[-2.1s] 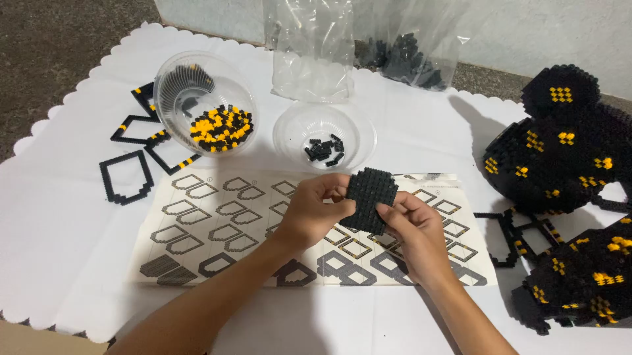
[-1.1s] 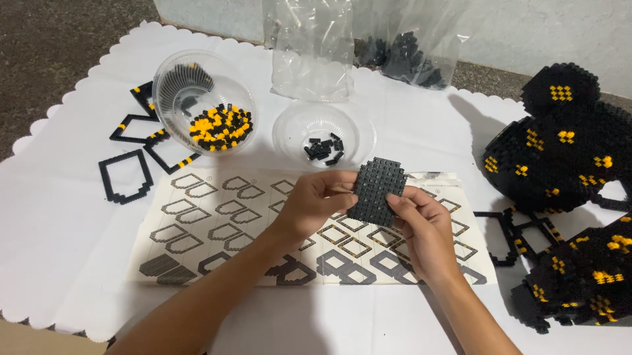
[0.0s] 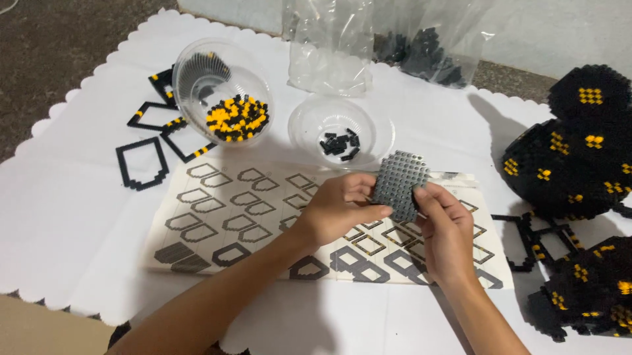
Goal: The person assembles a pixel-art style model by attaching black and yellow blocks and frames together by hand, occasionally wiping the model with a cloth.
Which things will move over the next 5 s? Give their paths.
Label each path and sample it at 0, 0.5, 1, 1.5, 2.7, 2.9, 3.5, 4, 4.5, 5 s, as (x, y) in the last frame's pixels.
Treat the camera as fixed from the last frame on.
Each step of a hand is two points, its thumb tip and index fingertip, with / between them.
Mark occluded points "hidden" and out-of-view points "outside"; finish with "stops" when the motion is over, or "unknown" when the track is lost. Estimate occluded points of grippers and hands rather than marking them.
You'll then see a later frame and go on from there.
left hand: (392, 215)/(377, 186) (388, 208)/(385, 198) (386, 207)/(383, 199) (388, 212)/(384, 199) (389, 212)/(383, 191) (384, 208)/(381, 196) (378, 203)/(378, 193) (377, 204)/(374, 190) stops
right hand: (420, 191)/(413, 189) (421, 191)/(415, 183) (418, 191)/(412, 182) (404, 199)/(405, 183) (422, 192)/(418, 183) (427, 192)/(420, 184) (424, 192)/(415, 185) (418, 193)/(414, 182) stops

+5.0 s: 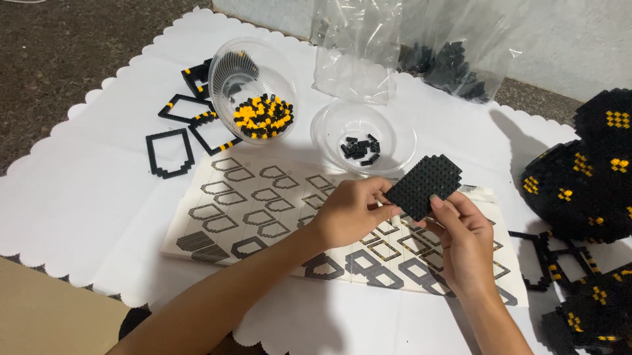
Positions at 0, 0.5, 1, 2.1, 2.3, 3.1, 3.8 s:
black studded block plate: (424, 186) (424, 187) (426, 187) (423, 188) (422, 188) (414, 191) (436, 196)
plain black block frame: (170, 153) (170, 153) (170, 153) (170, 153) (170, 153) (283, 103) (432, 179)
left hand: (394, 209)/(395, 198) (398, 213)/(396, 204) (393, 204)/(394, 183) (161, 120)/(173, 118) (164, 141)/(161, 123) (279, 89)/(277, 85) (416, 180)/(410, 147)
right hand: (437, 205)/(432, 197) (435, 201)/(432, 200) (436, 200)/(439, 208) (435, 202)/(441, 203) (434, 201)/(439, 205) (427, 204)/(424, 206) (426, 209)/(449, 176)

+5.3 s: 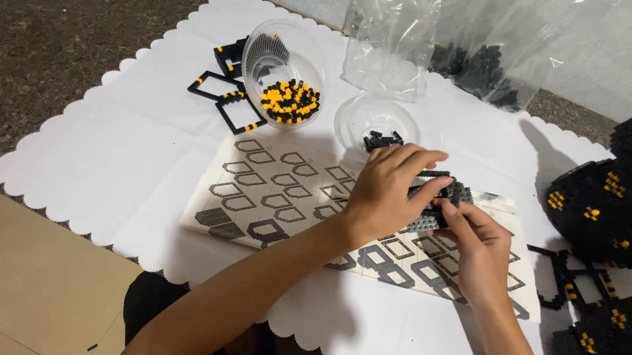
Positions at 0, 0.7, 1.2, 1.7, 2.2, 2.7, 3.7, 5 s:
black studded block plate: (439, 207) (440, 204) (440, 202) (444, 199) (441, 195) (435, 195) (448, 195) (457, 192)
plain black block frame: (434, 190) (429, 192) (422, 193) (424, 196) (432, 191) (433, 192) (449, 193) (457, 190)
left hand: (445, 179)/(443, 158) (439, 175)/(438, 169) (430, 169)/(433, 166) (432, 169)/(434, 167) (432, 162)/(434, 160) (435, 167)/(436, 159) (442, 171)/(449, 166) (451, 185)/(456, 172)
right hand: (448, 208)/(441, 206) (448, 205)/(445, 207) (462, 202)/(458, 181) (463, 207)/(472, 186) (462, 212)/(474, 171) (442, 221)/(461, 172) (462, 211)/(476, 171) (465, 211)/(477, 187)

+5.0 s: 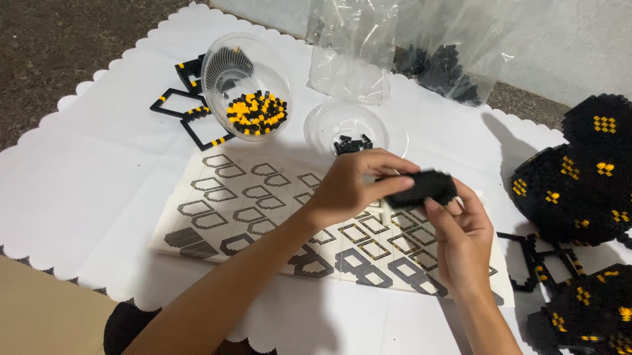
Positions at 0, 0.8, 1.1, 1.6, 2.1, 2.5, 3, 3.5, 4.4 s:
black studded block plate: (422, 189) (400, 197) (386, 196) (406, 173) (391, 187) (415, 176) (414, 176) (415, 176) (433, 185)
plain black block frame: (422, 187) (400, 195) (386, 194) (405, 171) (390, 186) (415, 175) (414, 175) (416, 174) (405, 160)
left hand: (413, 183)/(418, 170) (406, 171)/(407, 164) (403, 162)/(400, 144) (397, 162)/(396, 141) (392, 158)/(398, 147) (400, 166)/(397, 144) (401, 179)/(395, 149) (396, 175)/(393, 155) (390, 152)/(383, 145)
right hand: (433, 206)/(442, 182) (438, 198)/(419, 194) (419, 210)/(407, 193) (422, 210)/(420, 192) (399, 217)/(395, 190) (426, 208)/(420, 188) (419, 208)/(417, 188) (408, 210)/(414, 184) (437, 201)/(426, 183)

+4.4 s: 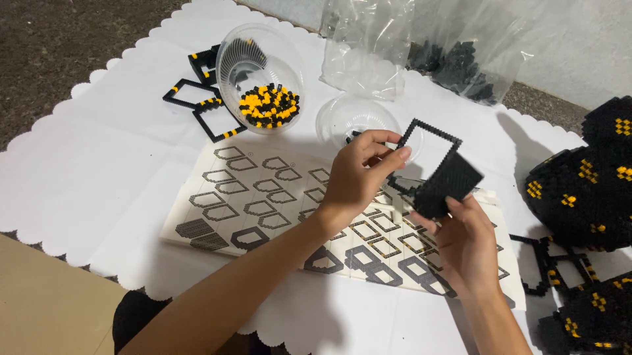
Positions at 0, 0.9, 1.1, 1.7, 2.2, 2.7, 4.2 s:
plain black block frame: (423, 159) (456, 158) (455, 159) (449, 161) (449, 163) (448, 162) (441, 162)
left hand: (409, 150)/(400, 143) (418, 186)/(426, 161) (420, 187)/(422, 161) (415, 178)/(417, 166) (418, 175)/(416, 174) (417, 173)/(414, 174) (421, 169)/(420, 169)
right hand: (452, 202)/(441, 183) (457, 193)/(446, 193) (455, 195)/(445, 194) (452, 194)/(444, 194) (451, 195)/(444, 194) (449, 195)/(446, 195) (446, 209)/(488, 170)

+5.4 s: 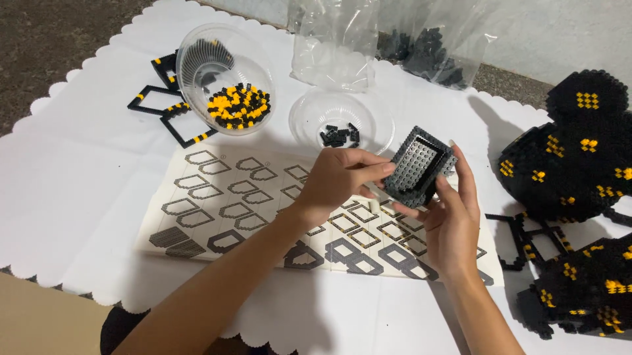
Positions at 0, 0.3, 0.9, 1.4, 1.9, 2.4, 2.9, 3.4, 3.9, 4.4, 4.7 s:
black studded block plate: (421, 172) (418, 174) (416, 173) (415, 170) (418, 172) (415, 176) (417, 189) (390, 210) (397, 206) stops
plain black block frame: (416, 166) (420, 170) (418, 170) (416, 169) (419, 170) (416, 174) (417, 188) (390, 208) (397, 204) stops
small white plastic hammer: (368, 202) (368, 202) (368, 202) (368, 202) (368, 202) (368, 202) (368, 202) (357, 192) (368, 174) (369, 177) (365, 179)
left hand: (392, 167)/(394, 166) (390, 171)/(392, 166) (388, 172)/(390, 168) (384, 168)/(385, 163) (390, 172)/(388, 164) (391, 177)/(390, 169) (377, 215)/(376, 189) (331, 196)/(333, 197) (352, 172)/(353, 178) (355, 176)/(357, 178) (354, 177)/(357, 178)
right hand: (438, 180)/(450, 146) (445, 177)/(448, 147) (444, 175)/(443, 146) (446, 179)/(439, 153) (450, 180)/(439, 158) (437, 174)/(422, 162) (434, 179)/(423, 177) (401, 193)/(404, 190) (379, 221)/(405, 185) (382, 222)/(407, 181) (377, 219)/(404, 182)

